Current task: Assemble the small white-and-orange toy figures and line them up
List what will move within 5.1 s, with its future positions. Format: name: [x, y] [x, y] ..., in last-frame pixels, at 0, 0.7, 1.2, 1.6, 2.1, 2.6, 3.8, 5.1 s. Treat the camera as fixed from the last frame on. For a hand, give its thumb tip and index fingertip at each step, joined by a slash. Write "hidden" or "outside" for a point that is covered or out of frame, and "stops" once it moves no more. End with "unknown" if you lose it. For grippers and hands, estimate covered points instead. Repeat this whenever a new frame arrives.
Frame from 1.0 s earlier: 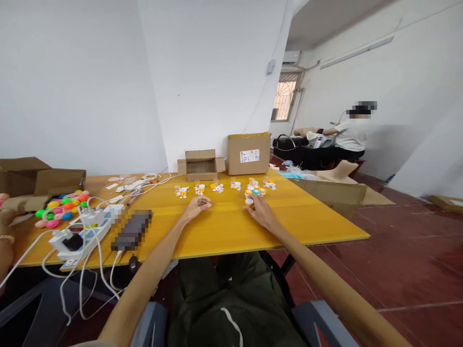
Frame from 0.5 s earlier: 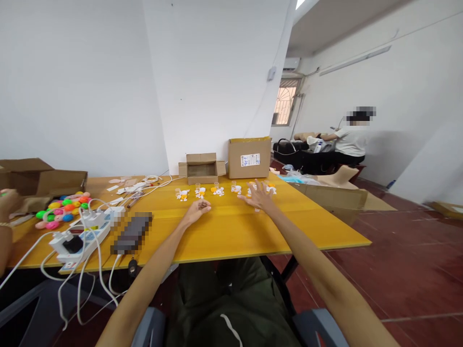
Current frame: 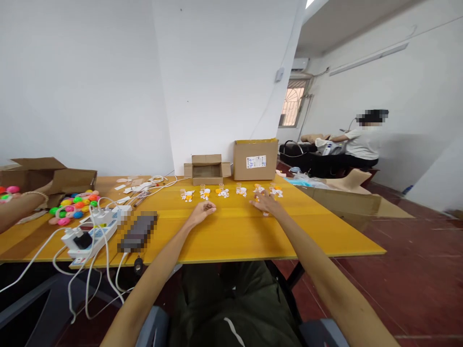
bunch of small white-and-orange toy parts: [187, 196] [187, 196] [187, 196] [187, 196] hidden hidden [198, 211] [195, 212]
left hand: [217, 210]/[215, 210] [199, 207]/[200, 201] [194, 205]/[190, 194] [193, 200]/[192, 193] [194, 196]/[193, 193] [193, 196]/[194, 196] [201, 214]/[204, 211] [190, 205]/[194, 202]
right hand: [249, 201]/[252, 199] [252, 202]/[256, 200] [250, 201]/[253, 193] [231, 222]/[225, 214] [230, 224]/[223, 217] [231, 225]/[224, 217] [223, 220]/[215, 216] [206, 213]/[199, 210]

